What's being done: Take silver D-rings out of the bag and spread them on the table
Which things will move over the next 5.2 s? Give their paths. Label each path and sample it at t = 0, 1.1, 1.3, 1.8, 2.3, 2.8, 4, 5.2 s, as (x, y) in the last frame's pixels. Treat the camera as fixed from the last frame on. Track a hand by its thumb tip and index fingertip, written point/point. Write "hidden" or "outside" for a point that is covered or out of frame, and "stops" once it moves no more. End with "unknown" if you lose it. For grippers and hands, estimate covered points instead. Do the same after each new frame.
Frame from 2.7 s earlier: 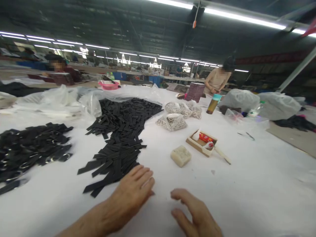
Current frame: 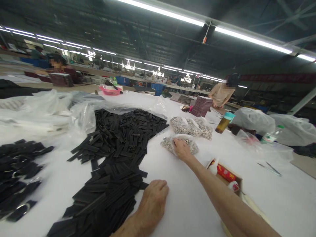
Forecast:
open plastic bag of D-rings: (180, 144) (179, 149) (180, 148) (180, 148) (179, 149) (180, 150) (181, 154) (181, 154)
right hand: (172, 146)/(174, 142) (170, 154)/(173, 148) (172, 153)/(175, 146) (172, 156)/(174, 149) (174, 160)/(175, 151) (174, 165)/(175, 153) (188, 171)/(184, 160) (187, 201)/(175, 188)

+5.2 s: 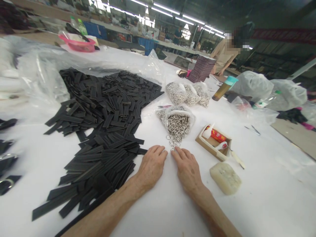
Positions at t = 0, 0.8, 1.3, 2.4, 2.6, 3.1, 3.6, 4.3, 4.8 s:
bunch of silver D-rings: (173, 144) (169, 175) stops
left hand: (163, 157)/(168, 156) (162, 157)/(168, 157) (164, 156)/(168, 156) (164, 160)/(174, 159) (168, 164)/(176, 164) (166, 164)/(175, 166) (168, 163)/(176, 162) (165, 164)/(174, 166) (164, 165)/(174, 164)
right hand: (181, 161)/(170, 152) (179, 154)/(169, 143) (181, 164)/(171, 155) (185, 160)/(175, 158) (181, 162)/(172, 165) (186, 152)/(176, 146) (186, 160)/(175, 162) (183, 148)/(174, 145) (184, 151)/(177, 146)

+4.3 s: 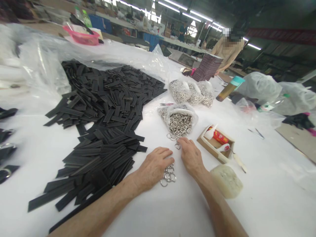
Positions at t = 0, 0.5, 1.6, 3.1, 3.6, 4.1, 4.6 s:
left hand: (165, 163)/(173, 165) (164, 163)/(174, 164) (169, 165)/(179, 163) (158, 156)/(169, 156) (160, 157)/(168, 159) (160, 157)/(168, 158) (158, 156)/(168, 155)
right hand: (184, 147)/(175, 144) (185, 150)/(178, 145) (174, 139)/(169, 138) (182, 146)/(170, 137) (187, 141)/(180, 141) (182, 147)/(176, 148) (179, 158)/(172, 163)

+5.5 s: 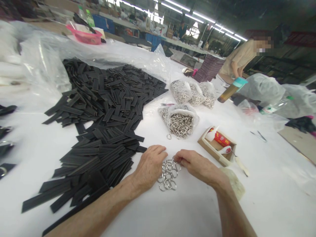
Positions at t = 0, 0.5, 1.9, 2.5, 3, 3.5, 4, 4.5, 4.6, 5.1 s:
right hand: (183, 160)/(176, 164) (178, 150)/(167, 144) (188, 141)/(181, 134) (187, 141)/(177, 140) (184, 142)/(174, 137) (191, 142)/(184, 141) (189, 145)/(181, 144) (185, 157)/(181, 159) (182, 161)/(178, 163) (182, 146)/(177, 146)

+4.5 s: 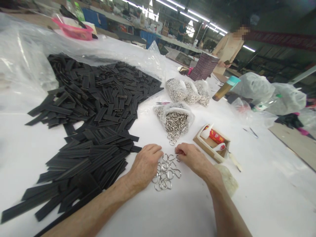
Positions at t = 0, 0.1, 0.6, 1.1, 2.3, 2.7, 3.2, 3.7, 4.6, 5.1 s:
right hand: (180, 156)/(177, 158) (177, 160)/(173, 162) (177, 145)/(173, 145) (176, 150)/(175, 153) (184, 144)/(179, 145) (184, 151)/(177, 151) (184, 151)/(178, 153) (182, 147)/(180, 150) (179, 145)/(176, 147) (177, 145)/(170, 142)

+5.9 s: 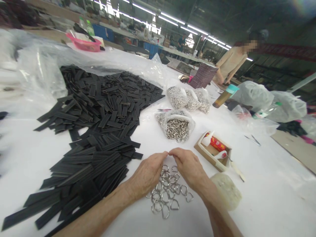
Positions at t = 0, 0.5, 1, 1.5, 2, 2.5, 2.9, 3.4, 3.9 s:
left hand: (161, 164)/(172, 158) (159, 166)/(170, 164) (161, 166)/(170, 164) (159, 167)/(171, 163) (159, 167)/(171, 163) (158, 168)/(172, 167) (157, 169)/(171, 167) (158, 169)/(171, 168) (164, 171)/(175, 167)
right hand: (177, 156)/(168, 155) (167, 136)/(165, 126) (177, 147)/(170, 142) (184, 151)/(179, 150) (182, 157)/(174, 157) (181, 159)/(175, 161) (179, 158)/(169, 152) (186, 170)/(171, 161) (181, 166)/(172, 164)

